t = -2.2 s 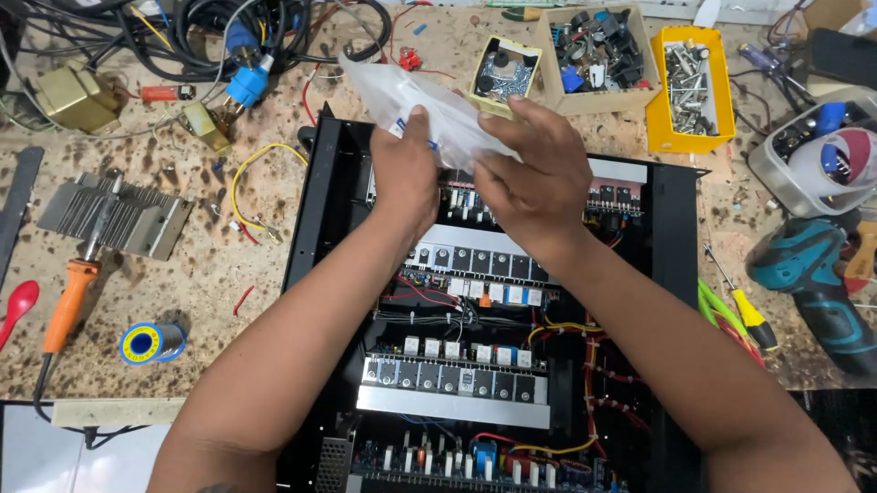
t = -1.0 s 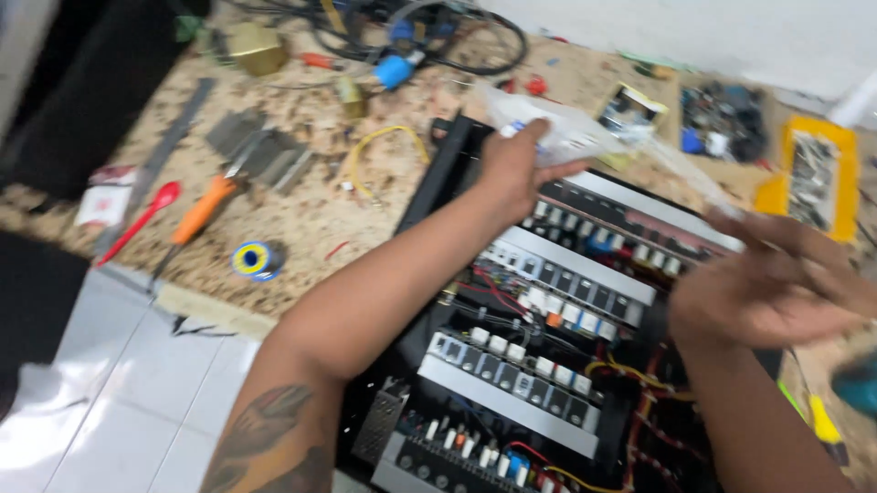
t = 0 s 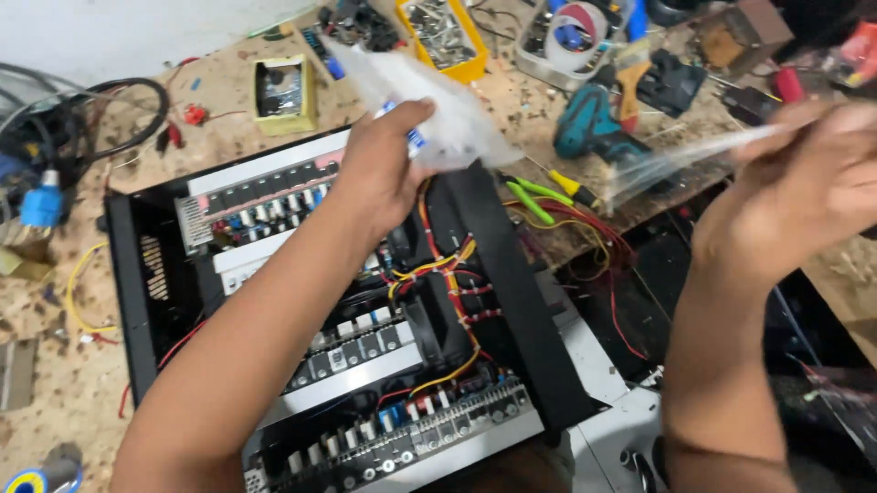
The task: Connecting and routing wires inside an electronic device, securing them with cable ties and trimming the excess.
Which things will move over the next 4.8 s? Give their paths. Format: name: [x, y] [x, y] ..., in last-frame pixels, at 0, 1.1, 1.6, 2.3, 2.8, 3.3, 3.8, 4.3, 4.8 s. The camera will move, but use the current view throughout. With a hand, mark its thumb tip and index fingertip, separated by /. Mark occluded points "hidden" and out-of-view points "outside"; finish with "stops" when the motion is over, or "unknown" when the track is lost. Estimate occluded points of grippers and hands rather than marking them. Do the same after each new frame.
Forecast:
clear plastic bag: [422, 110] [511, 111] [498, 120] [472, 138] stops
bunch of white cable ties: [692, 155] hidden [664, 306] [308, 238] [269, 230] outside [92, 357] stops
single white cable tie: hidden hidden hidden hidden hidden hidden [303, 164] [394, 98] [387, 102]
left hand: [430, 105]/[428, 96] [519, 102]/[484, 113] [570, 74]/[505, 41] [304, 258]/[347, 262] [264, 237]/[282, 230] outside/[24, 204] [90, 385]/[99, 398] [95, 324]/[74, 304] [295, 295]/[297, 284]
right hand: [858, 117]/[801, 152] [584, 252]/[556, 246] [711, 243]/[724, 204] [332, 182]/[334, 178] [317, 260]/[315, 255] [359, 227]/[357, 221] [356, 212]/[355, 190] [387, 131]/[397, 126] [386, 130]/[391, 119]

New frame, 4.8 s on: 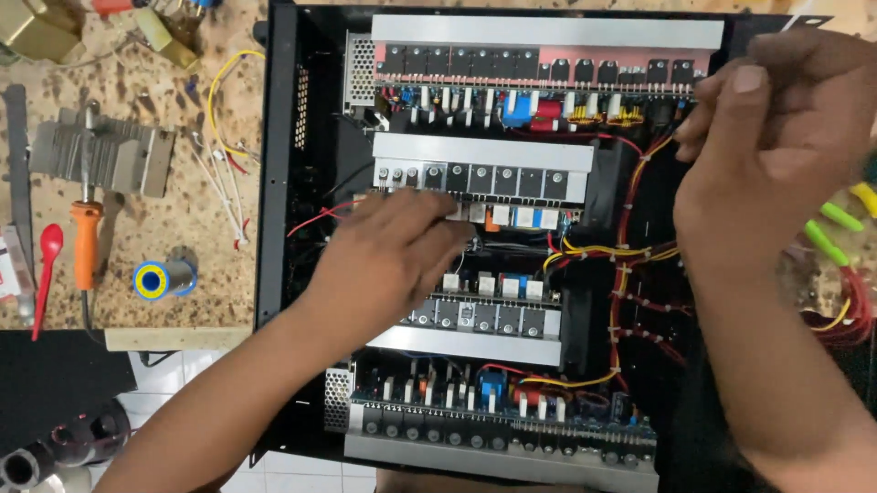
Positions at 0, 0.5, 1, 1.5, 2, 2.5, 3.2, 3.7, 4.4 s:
single white cable tie: [791, 23] hidden hidden hidden hidden hidden hidden hidden [594, 344]
left hand: [459, 242]/[467, 232] [461, 270]/[509, 253] [477, 261]/[525, 245] [473, 256]/[498, 257] [464, 254]/[491, 264] [465, 249]/[489, 261] [470, 242]/[485, 257] [461, 241]/[477, 268] [486, 233]/[505, 273]
right hand: [751, 78]/[760, 55] [756, 74]/[758, 49] [774, 69]/[738, 73] [765, 65]/[730, 68] [750, 68]/[728, 65] [752, 69]/[721, 70] [752, 82]/[716, 88] [825, 213]/[814, 224] [632, 333]/[625, 316]

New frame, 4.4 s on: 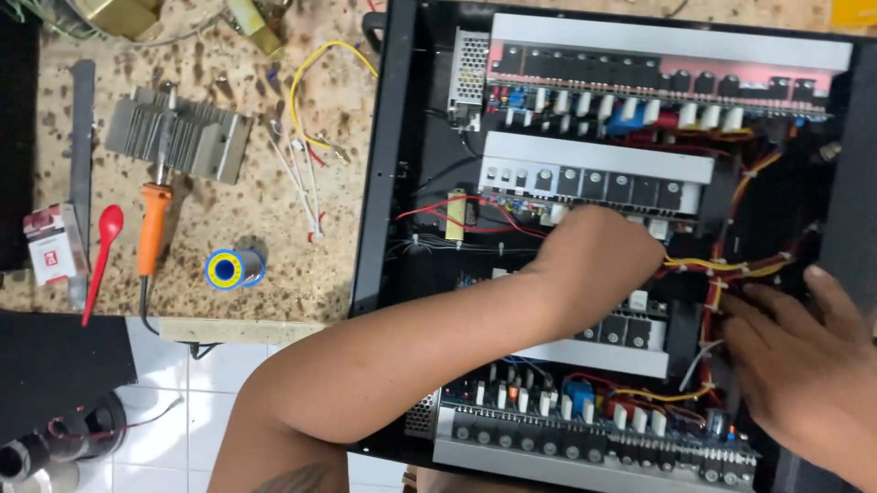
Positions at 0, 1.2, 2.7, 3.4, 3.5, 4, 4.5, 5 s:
single white cable tie: [696, 363] hidden hidden outside outside [743, 260] [712, 243] [727, 229]
left hand: [586, 245]/[609, 286] [575, 263]/[607, 292] [570, 263]/[599, 293] [558, 260]/[585, 285] [560, 253]/[585, 281] [578, 253]/[594, 263] [578, 259]/[598, 266] [571, 260]/[601, 261]
right hand: [740, 354]/[733, 336] [728, 337]/[730, 314] [726, 348]/[739, 332] [865, 365]/[865, 351] [874, 379]/[868, 361] [751, 305]/[704, 282] [734, 294]/[702, 282] [740, 279]/[670, 290]

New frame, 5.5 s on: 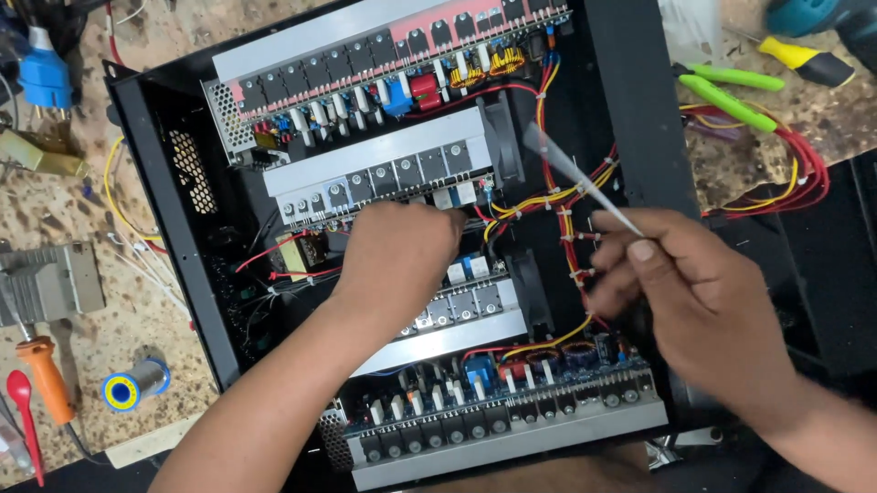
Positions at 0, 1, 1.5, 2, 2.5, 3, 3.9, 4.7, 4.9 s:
single white cable tie: [589, 186] [528, 256] [539, 252] [529, 275] [499, 235] [483, 219] stops
left hand: [393, 249]/[431, 252] [403, 244]/[424, 261] [403, 243]/[423, 260] [403, 244]/[426, 255] [403, 246]/[425, 254] [410, 245]/[432, 248] [424, 238]/[435, 244] [409, 252]/[434, 257] [397, 251]/[421, 259]
right hand: [638, 245]/[601, 223] [654, 315]/[590, 261] [650, 314]/[581, 277] [603, 351]/[562, 318] [568, 258]/[541, 244] [514, 220]/[493, 197] [512, 212]/[487, 197] [509, 221]/[490, 204] [510, 229]/[493, 212]

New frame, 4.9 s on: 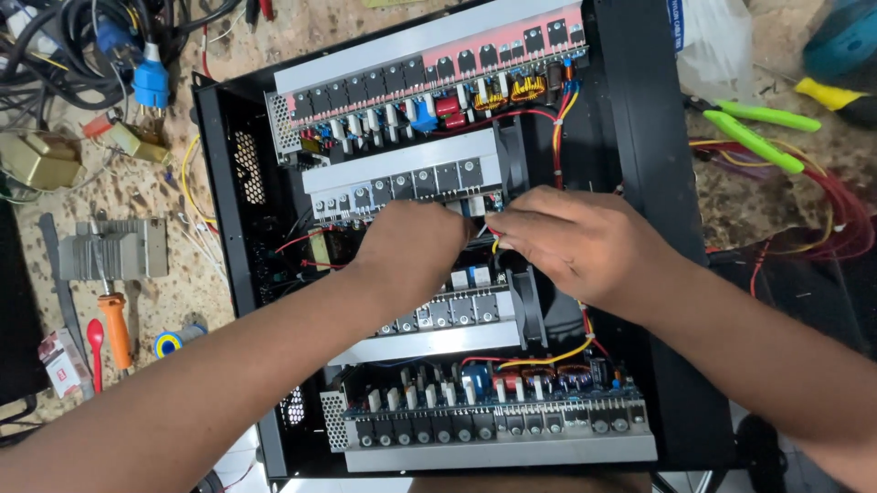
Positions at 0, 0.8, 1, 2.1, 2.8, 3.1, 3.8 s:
single white cable tie: [484, 229] [480, 222] [478, 224] [490, 228] [468, 240] [475, 234] [468, 238]
left hand: [416, 252]/[437, 262] [420, 258]/[440, 272] [427, 258]/[445, 267] [449, 247]/[459, 259] [458, 240]/[461, 234] [469, 244]/[474, 227] [465, 248]/[462, 199]
right hand: [511, 238]/[495, 220] [509, 233]/[490, 216] [510, 236]/[489, 216] [516, 231]/[495, 212] [498, 246]/[472, 238] [494, 226]/[474, 222] [482, 235]/[469, 195]

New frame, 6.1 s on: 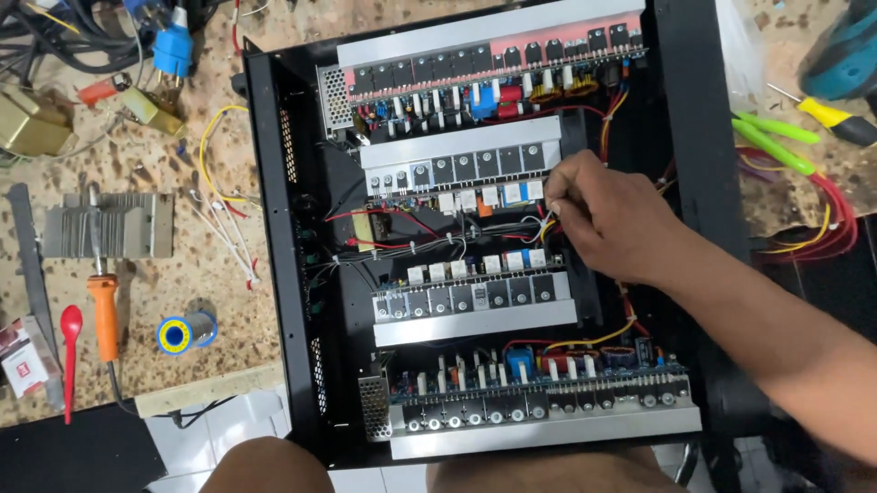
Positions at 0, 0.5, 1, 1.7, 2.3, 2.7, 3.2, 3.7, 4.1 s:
single white cable tie: [543, 222] [544, 222] [550, 217] [553, 218] [559, 208] [542, 223] [534, 226] [557, 196] [557, 196]
right hand: [562, 214]/[559, 200] [567, 213]/[564, 201] [568, 210]/[563, 197] [565, 206]/[564, 197] [588, 184]/[581, 189] [566, 198]/[563, 211] [554, 193]/[551, 200] [590, 216]/[612, 165] [585, 231]/[615, 198]

